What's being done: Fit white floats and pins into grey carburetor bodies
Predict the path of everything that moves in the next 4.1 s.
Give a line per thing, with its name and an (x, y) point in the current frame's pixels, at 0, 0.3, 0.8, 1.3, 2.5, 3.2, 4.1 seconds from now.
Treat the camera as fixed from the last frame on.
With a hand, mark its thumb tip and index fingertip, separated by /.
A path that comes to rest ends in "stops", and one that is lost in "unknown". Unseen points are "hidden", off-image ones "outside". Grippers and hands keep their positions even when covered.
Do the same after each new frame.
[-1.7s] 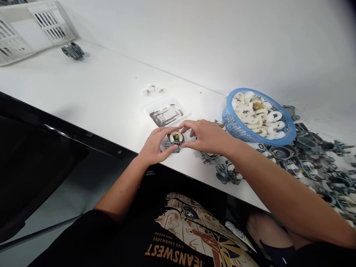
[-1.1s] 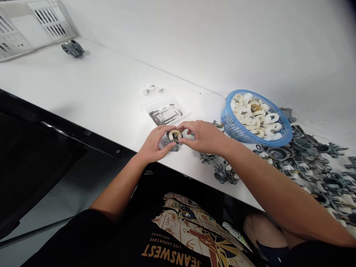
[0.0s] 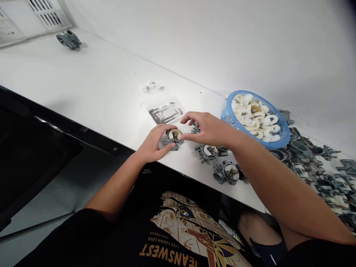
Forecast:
grey carburetor body: (173, 139) (173, 139) (174, 138) (173, 139) (176, 147) stops
white plastic float: (174, 135) (174, 136) (175, 134) (175, 135) (178, 143) stops
left hand: (176, 145)/(177, 128) (177, 142)/(177, 129) (178, 143)/(177, 128) (178, 142)/(177, 127) (178, 153)/(180, 136) (177, 153)/(175, 140) (177, 153)/(176, 140)
right hand: (182, 137)/(181, 125) (181, 107)/(179, 106) (172, 119)/(171, 117) (173, 114)/(171, 114) (185, 163)/(183, 163) (184, 160)/(180, 157) (187, 156)/(184, 156)

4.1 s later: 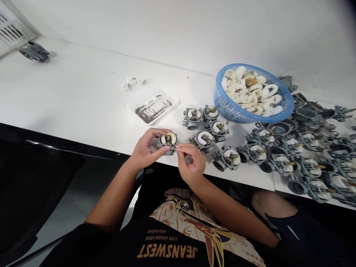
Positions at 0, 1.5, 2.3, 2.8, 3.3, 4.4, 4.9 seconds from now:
left hand: (169, 148)/(165, 135) (169, 149)/(170, 131) (168, 150)/(165, 128) (168, 149)/(166, 128) (168, 149)/(167, 129) stops
right hand: (179, 150)/(176, 151) (180, 150)/(176, 150) (180, 149)/(181, 146) (179, 149)/(180, 147) (178, 150)/(179, 149) (179, 149)/(178, 150) (177, 148)/(183, 146)

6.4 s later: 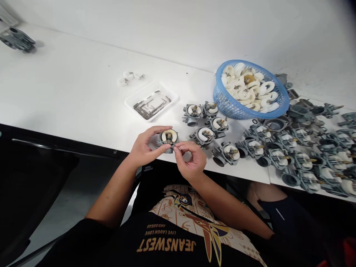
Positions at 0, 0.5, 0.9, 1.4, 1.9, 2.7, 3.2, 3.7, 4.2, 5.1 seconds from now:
left hand: (169, 147)/(169, 128) (168, 147)/(168, 131) (167, 145)/(166, 130) (168, 145)/(167, 130) (167, 145)/(166, 131) (167, 147)/(165, 134) (168, 151)/(157, 137) (168, 148)/(160, 142) stops
right hand: (176, 148)/(179, 149) (170, 152)/(178, 140) (164, 151)/(174, 128) (164, 151)/(174, 128) (163, 151)/(178, 125) (165, 152)/(177, 127) (162, 154)/(175, 132) (164, 153)/(174, 132) stops

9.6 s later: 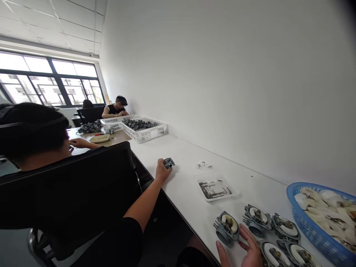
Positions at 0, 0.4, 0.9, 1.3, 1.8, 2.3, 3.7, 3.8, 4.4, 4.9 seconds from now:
grey carburetor body: hidden (227, 223) (231, 225) (234, 226) (238, 228) stops
white plastic float: hidden (229, 220) (233, 221) (236, 223) (240, 225) stops
grey carburetor body: (169, 163) (166, 162) (172, 165) (174, 166) (174, 168) (180, 178) (213, 208) (212, 215) (225, 244) (221, 232)
left hand: (170, 167)/(165, 163) (169, 168)/(161, 158) (173, 172)/(170, 162) (174, 173)/(173, 160) (175, 173)/(173, 163) (185, 182)/(177, 171) (221, 222)/(206, 204) (217, 225)/(202, 209) (212, 234)/(218, 237) (202, 229)/(212, 217)

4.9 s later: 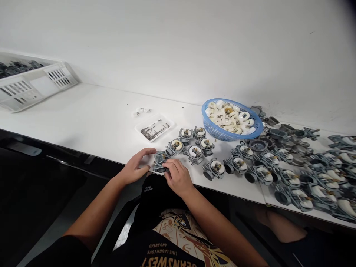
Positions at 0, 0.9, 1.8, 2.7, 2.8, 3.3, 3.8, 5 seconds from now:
grey carburetor body: (160, 162) (152, 152) (155, 154) stops
white plastic float: hidden hidden hidden hidden (186, 124) (159, 147) stops
left hand: (149, 165)/(156, 152) (155, 159)/(143, 144) (150, 160)/(146, 152) (151, 159)/(148, 151) (150, 160)/(146, 149) (153, 159)/(146, 145) (155, 158)/(151, 145) (156, 159)/(153, 143)
right hand: (168, 169)/(162, 165) (194, 150)/(194, 141) (227, 123)/(230, 122) (201, 116)/(191, 117) (185, 121)/(177, 115) (157, 142)/(154, 145) (157, 144)/(153, 143) (159, 156)/(155, 143)

